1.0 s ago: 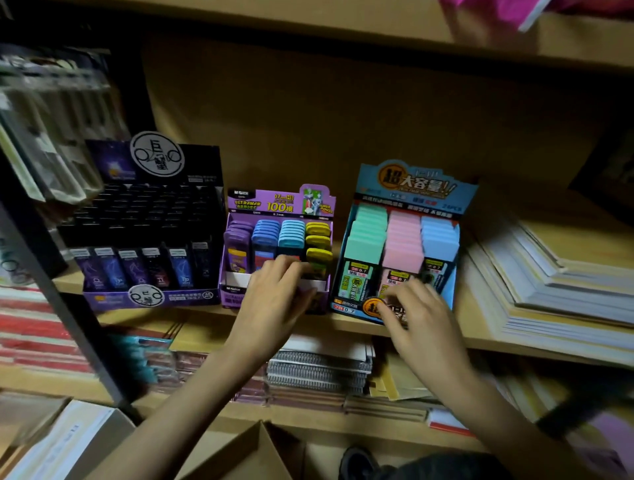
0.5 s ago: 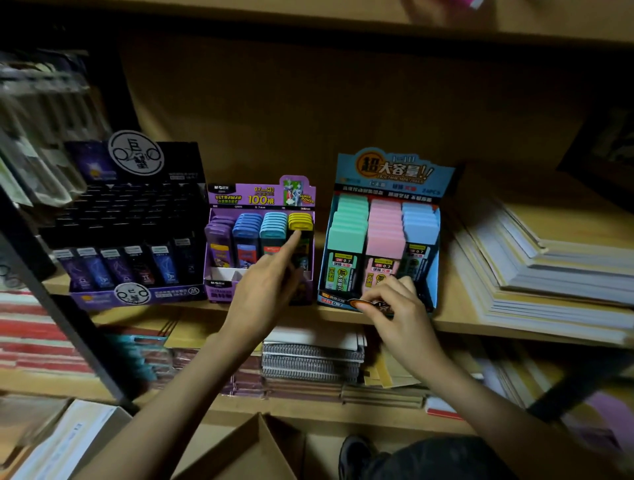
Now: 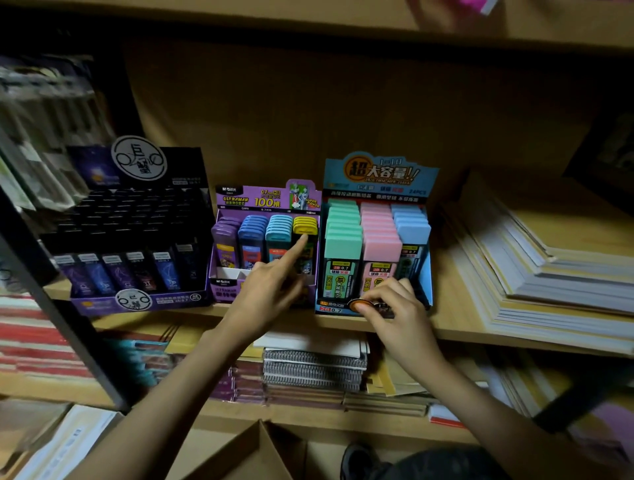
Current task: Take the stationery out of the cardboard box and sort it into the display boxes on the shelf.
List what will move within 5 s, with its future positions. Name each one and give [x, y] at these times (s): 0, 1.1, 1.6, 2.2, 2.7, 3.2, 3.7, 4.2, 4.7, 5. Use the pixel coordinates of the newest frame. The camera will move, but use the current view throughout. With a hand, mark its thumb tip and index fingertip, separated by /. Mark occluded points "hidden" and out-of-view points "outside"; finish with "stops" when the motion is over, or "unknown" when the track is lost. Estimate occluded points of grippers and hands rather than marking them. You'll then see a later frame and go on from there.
black display box of pencil leads: [135, 244] [135, 244] [135, 244] [136, 243] [149, 236] [150, 236] [153, 236] [154, 236] [138, 240] [143, 238]
left hand: [302, 277]/[306, 227] [241, 264]/[241, 233] [234, 267]/[234, 235] [71, 244]/[46, 220] [92, 212]/[101, 197] [84, 191]/[105, 182] [95, 185]/[111, 176] [115, 193]/[117, 173] [162, 309]/[87, 284] [184, 299]/[97, 287]
right hand: [358, 306]/[363, 304] [263, 248]/[261, 226] [266, 241]/[257, 222] [160, 197]/[177, 169] [147, 211]/[180, 188] [157, 199]/[187, 183] [141, 200]/[173, 184] [125, 197]/[138, 184] [228, 313]/[224, 308] [202, 346]/[205, 302]

